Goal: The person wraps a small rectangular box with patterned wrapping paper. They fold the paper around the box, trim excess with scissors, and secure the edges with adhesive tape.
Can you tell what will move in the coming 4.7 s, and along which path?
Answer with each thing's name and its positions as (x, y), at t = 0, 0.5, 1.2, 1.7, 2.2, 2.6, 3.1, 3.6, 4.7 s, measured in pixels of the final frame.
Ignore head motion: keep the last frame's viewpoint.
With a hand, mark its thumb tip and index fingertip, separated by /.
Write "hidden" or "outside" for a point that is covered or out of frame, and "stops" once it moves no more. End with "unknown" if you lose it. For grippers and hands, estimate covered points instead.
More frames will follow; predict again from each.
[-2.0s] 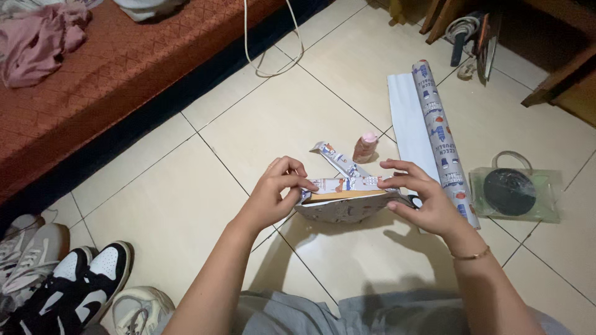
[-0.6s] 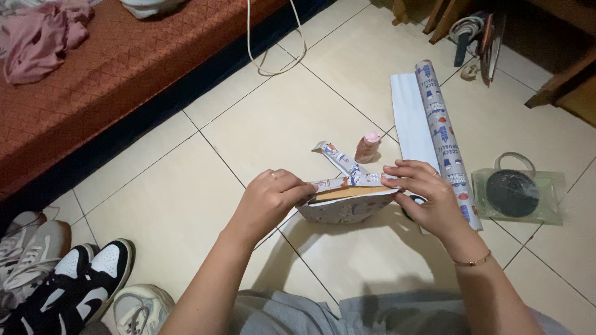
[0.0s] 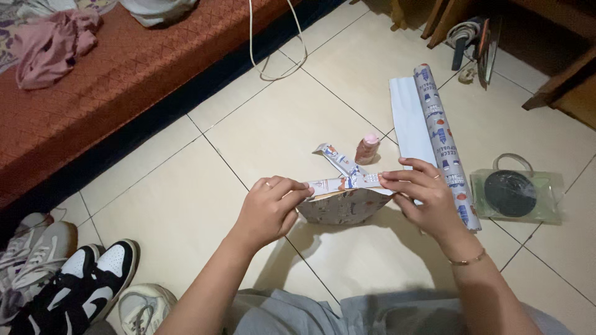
left hand: (297, 206)/(310, 194) (309, 204)/(309, 190) (298, 209)/(297, 202) (307, 206)/(297, 200) (310, 206)/(305, 199) (311, 202)/(306, 196) (311, 190)/(303, 196) (310, 190)/(309, 178) (320, 187)/(330, 183)
right hand: (392, 195)/(383, 182) (393, 193)/(387, 182) (399, 199)/(390, 189) (396, 196)/(392, 192) (394, 189)/(392, 187) (391, 185)/(394, 182) (391, 181)/(392, 182) (390, 180)/(388, 170) (390, 194)/(389, 169)

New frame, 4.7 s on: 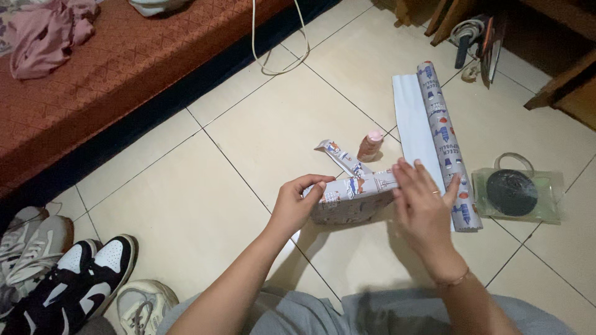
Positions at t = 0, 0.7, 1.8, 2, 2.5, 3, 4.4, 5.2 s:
small bottle with pink cap: (370, 147) (370, 147) (370, 147) (370, 147) (367, 147) (367, 147) (348, 158) (348, 154)
left hand: (323, 184)/(333, 180) (326, 214)/(340, 202) (329, 213)/(343, 199) (331, 216)/(344, 199) (333, 216)/(344, 198) (333, 217)/(345, 198) (351, 202)/(337, 171) (347, 191)/(335, 171)
right hand: (394, 192)/(393, 167) (407, 195)/(395, 183) (415, 153)/(407, 147) (396, 150)/(393, 135) (379, 148)/(378, 134) (369, 150)/(377, 128) (372, 158)/(373, 125) (368, 168)/(369, 169)

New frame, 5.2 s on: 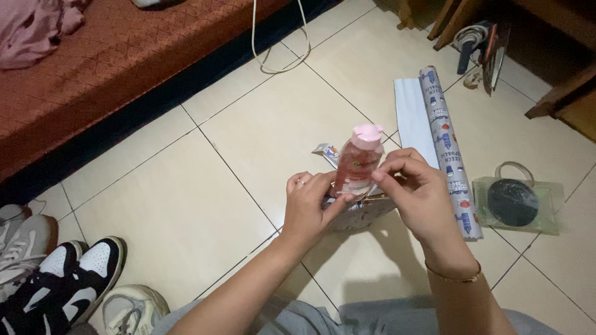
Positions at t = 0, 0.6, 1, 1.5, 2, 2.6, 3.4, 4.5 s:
box wrapped in patterned paper: (365, 211) (370, 206) (370, 207) (372, 201) (373, 201) (360, 210) (359, 213) (363, 208)
small bottle with pink cap: (359, 161) (358, 161) (365, 162) (399, 147) (402, 151) stops
left hand: (352, 197)/(340, 176) (350, 195)/(339, 177) (354, 201)/(341, 175) (353, 223)/(351, 197) (345, 216)/(352, 203) (344, 211)/(343, 206) (345, 209)/(357, 197) (348, 211)/(359, 198)
right hand: (375, 175)/(376, 175) (392, 159)/(427, 96) (390, 139)/(415, 56) (402, 142)/(424, 104) (410, 137)/(414, 125) (369, 201)/(368, 199) (367, 204)/(371, 202) (363, 203)/(378, 181)

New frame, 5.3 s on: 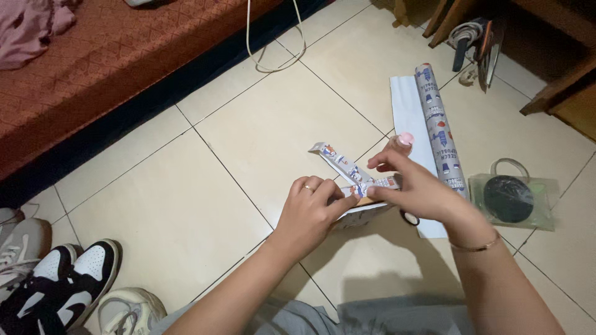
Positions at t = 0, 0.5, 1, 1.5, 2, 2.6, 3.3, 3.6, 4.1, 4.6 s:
box wrapped in patterned paper: (363, 205) (362, 203) (359, 203) (361, 204) (379, 200) (377, 200) (374, 204) stops
small bottle with pink cap: (399, 147) (399, 147) (399, 147) (399, 147) (399, 147) (394, 147) (394, 159) (389, 157) (386, 160) (380, 149)
left hand: (343, 212)/(356, 197) (341, 217)/(333, 196) (316, 219)/(312, 212) (331, 207)/(323, 199) (369, 212)/(382, 189) (375, 220)/(379, 193) (372, 188)/(364, 151) (368, 183)/(361, 152) (367, 182)/(360, 152) (362, 175)/(354, 146)
right hand: (373, 194)/(372, 171) (410, 199)/(406, 190) (410, 199)/(409, 197) (411, 204)/(407, 201) (407, 160)/(423, 142) (399, 146)/(403, 133) (419, 160)/(417, 124) (414, 151)/(414, 125) (421, 149)/(418, 141) (444, 131)/(442, 128)

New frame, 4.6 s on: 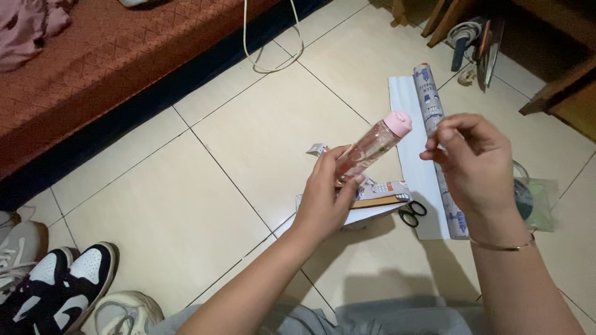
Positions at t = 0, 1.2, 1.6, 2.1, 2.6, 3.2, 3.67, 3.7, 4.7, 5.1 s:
box wrapped in patterned paper: (367, 203) (355, 205) (351, 205) (351, 204) (350, 203) (352, 203) (352, 202) (352, 202) (338, 201) (338, 201)
small bottle with pink cap: (372, 149) (299, 131) (275, 161) (279, 161) (281, 160) (282, 159) (281, 159) (282, 159) (298, 157) (304, 156)
left hand: (358, 175)/(350, 147) (316, 165)/(295, 140) (306, 196)/(279, 175) (307, 193)/(284, 174) (308, 191)/(285, 171) (308, 190)/(285, 172) (308, 189)/(285, 170) (308, 189)/(285, 169) (314, 185)/(296, 158) (314, 185)/(296, 156)
right hand: (438, 132)/(436, 130) (396, 194)/(392, 189) (397, 199)/(395, 195) (403, 201)/(395, 194) (402, 198)/(395, 189) (414, 214)/(394, 200) (417, 204)/(396, 192) (417, 203)/(396, 191) (332, 155)/(326, 133) (341, 154)/(337, 144)

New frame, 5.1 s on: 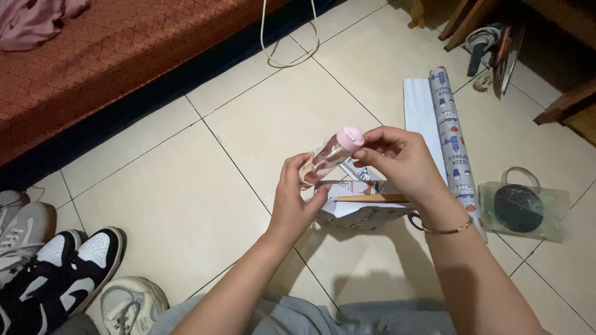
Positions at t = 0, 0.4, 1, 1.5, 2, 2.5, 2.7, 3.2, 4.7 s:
box wrapped in patterned paper: (361, 205) (361, 205) (361, 205) (361, 205) (361, 205) (361, 205) (361, 205) (382, 207) (359, 212)
small bottle with pink cap: (330, 157) (339, 157) (332, 168) (335, 165) (343, 161) (345, 159) (367, 141) (403, 155) (405, 147)
left hand: (329, 185)/(313, 154) (327, 185)/(315, 152) (324, 189)/(321, 157) (323, 188)/(321, 157) (322, 187)/(318, 156) (332, 182)/(323, 150) (333, 181)/(317, 145) (338, 203)/(336, 193) (350, 190)/(345, 182)
right hand: (359, 155)/(356, 145) (360, 160)/(370, 134) (348, 175)/(342, 162) (347, 165)/(355, 158) (402, 126)/(395, 114) (379, 147)/(360, 135) (403, 131)/(384, 124) (405, 140)/(404, 144) (358, 175)/(355, 179)

